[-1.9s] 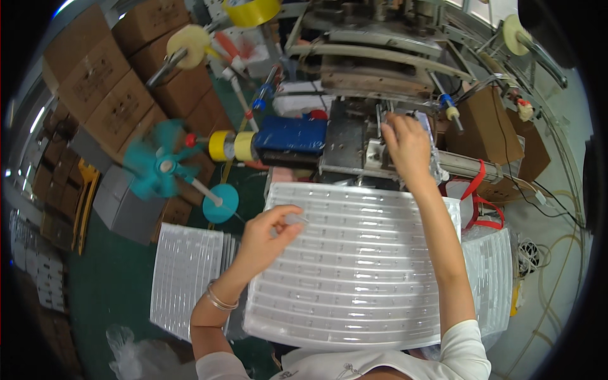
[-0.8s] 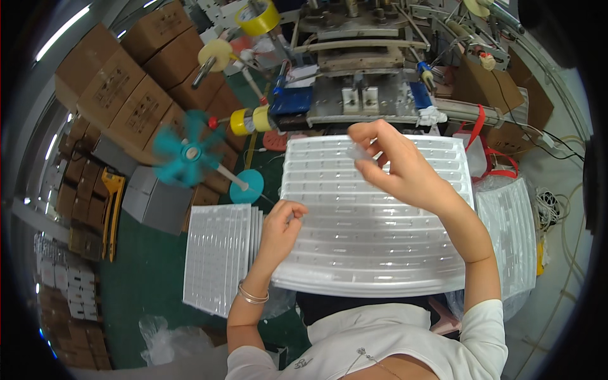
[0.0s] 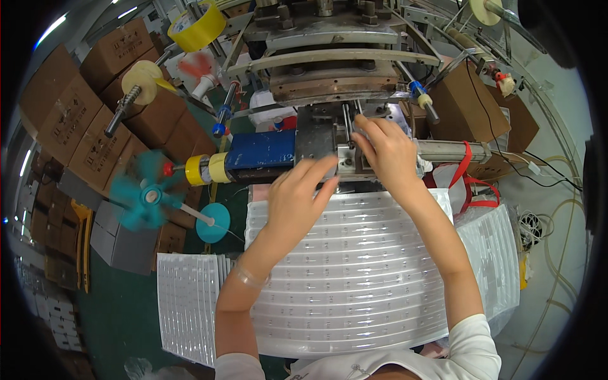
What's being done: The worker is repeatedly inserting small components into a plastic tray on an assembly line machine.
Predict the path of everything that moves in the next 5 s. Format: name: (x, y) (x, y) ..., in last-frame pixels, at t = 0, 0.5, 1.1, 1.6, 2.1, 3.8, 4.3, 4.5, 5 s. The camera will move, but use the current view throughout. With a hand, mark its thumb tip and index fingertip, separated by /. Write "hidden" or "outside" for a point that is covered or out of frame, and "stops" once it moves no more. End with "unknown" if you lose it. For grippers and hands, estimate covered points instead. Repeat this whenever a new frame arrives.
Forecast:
small clear plastic cap: (330, 173) (221, 306) (270, 351) hidden hidden hidden hidden hidden hidden
small clear plastic cap: (361, 127) (347, 129) hidden hidden (348, 120) hidden hidden hidden hidden
small clear plastic cap: hidden hidden hidden (376, 241) (397, 156) hidden (343, 124) (324, 196) (286, 333)
small clear plastic cap: hidden hidden hidden hidden hidden (400, 246) (377, 140) (353, 124) (345, 134)
left hand: (336, 183)/(332, 163) (233, 315)/(216, 310) (274, 350)/(272, 341) (288, 347)/(294, 336) (364, 143)/(359, 121) (304, 262)/(310, 248) (359, 147)/(347, 132) (332, 207)/(329, 185) (281, 339)/(279, 329)
right hand: (358, 136)/(361, 123) (374, 206)/(374, 179) (326, 344)/(319, 342) (373, 239)/(384, 239) (400, 167)/(401, 153) (387, 246)/(386, 233) (375, 152)/(377, 136) (354, 134)/(353, 121) (378, 227)/(374, 202)

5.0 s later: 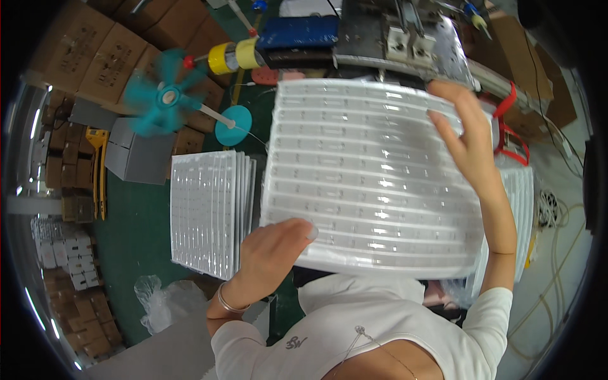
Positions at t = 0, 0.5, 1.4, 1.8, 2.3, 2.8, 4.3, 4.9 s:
small clear plastic cap: (311, 233) (318, 256) hidden hidden hidden hidden hidden hidden
small clear plastic cap: (409, 14) (409, 14) (409, 14) (398, 4) (274, 163) (265, 238) hidden hidden
small clear plastic cap: hidden (375, 264) (491, 102) (442, 27) (411, 11) hidden (381, 124) hidden
small clear plastic cap: hidden hidden hidden hidden hidden hidden (415, 12) (401, 10)
left hand: (303, 241)/(304, 225) (318, 260)/(325, 250) (379, 117)/(382, 86) (406, 37)/(400, 17) (256, 160)/(262, 150) (239, 209)/(255, 209) (362, 147)/(379, 119) (354, 260)/(370, 252)
right hand: (430, 119)/(431, 88) (392, 259)/(383, 253) (487, 117)/(490, 100) (437, 46)/(440, 30) (407, 103)/(409, 73) (380, 265)/(380, 254) (412, 27)/(417, 13) (419, 268)/(410, 259)

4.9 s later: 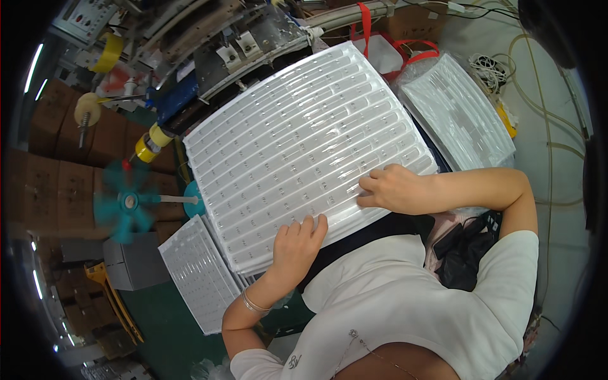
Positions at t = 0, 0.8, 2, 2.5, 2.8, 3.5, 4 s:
small clear plastic cap: (208, 36) (187, 51) (217, 205) (232, 213) (233, 176) hidden hidden
small clear plastic cap: (365, 191) (301, 46) (214, 28) (212, 33) (211, 36) (209, 44) (172, 142)
small clear plastic cap: hidden hidden hidden hidden (345, 67) (229, 29) (217, 28)
left hand: (315, 235)/(321, 219) (305, 185)/(297, 155) (223, 207)/(222, 198) (244, 221)/(247, 207) (242, 175)/(242, 163) (229, 60)/(221, 47) (189, 166)/(183, 149)
right hand: (376, 202)/(360, 201) (322, 68)/(309, 58) (345, 84)/(326, 66) (393, 188)/(379, 186) (357, 77)/(345, 58) (241, 36)/(233, 26) (268, 48)/(262, 35)

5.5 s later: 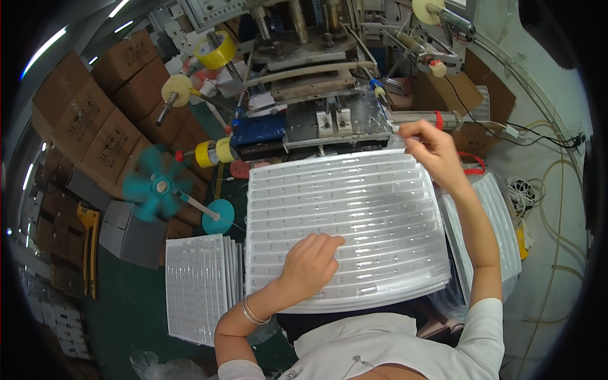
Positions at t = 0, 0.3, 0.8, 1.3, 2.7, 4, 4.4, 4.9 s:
small clear plastic cap: (332, 97) (332, 97) (306, 95) (271, 156) hidden hidden hidden hidden
small clear plastic cap: (397, 141) (384, 128) (381, 129) (335, 97) hidden (331, 119) hidden hidden
small clear plastic cap: hidden hidden hidden hidden (453, 244) (346, 100) (334, 99) hidden
left hand: (328, 258)/(341, 244) (298, 223)/(306, 204) (319, 117)/(311, 100) (293, 168)/(289, 151) (410, 293)/(420, 279) (337, 135)/(338, 121) (335, 244)/(342, 227) (382, 284)/(392, 272)
right hand: (411, 151)/(405, 140) (390, 143)/(385, 129) (384, 138)/(382, 125) (339, 109)/(337, 97) (457, 253)/(453, 241) (348, 111)/(348, 100) (342, 110)/(344, 97) (468, 162)/(467, 152)

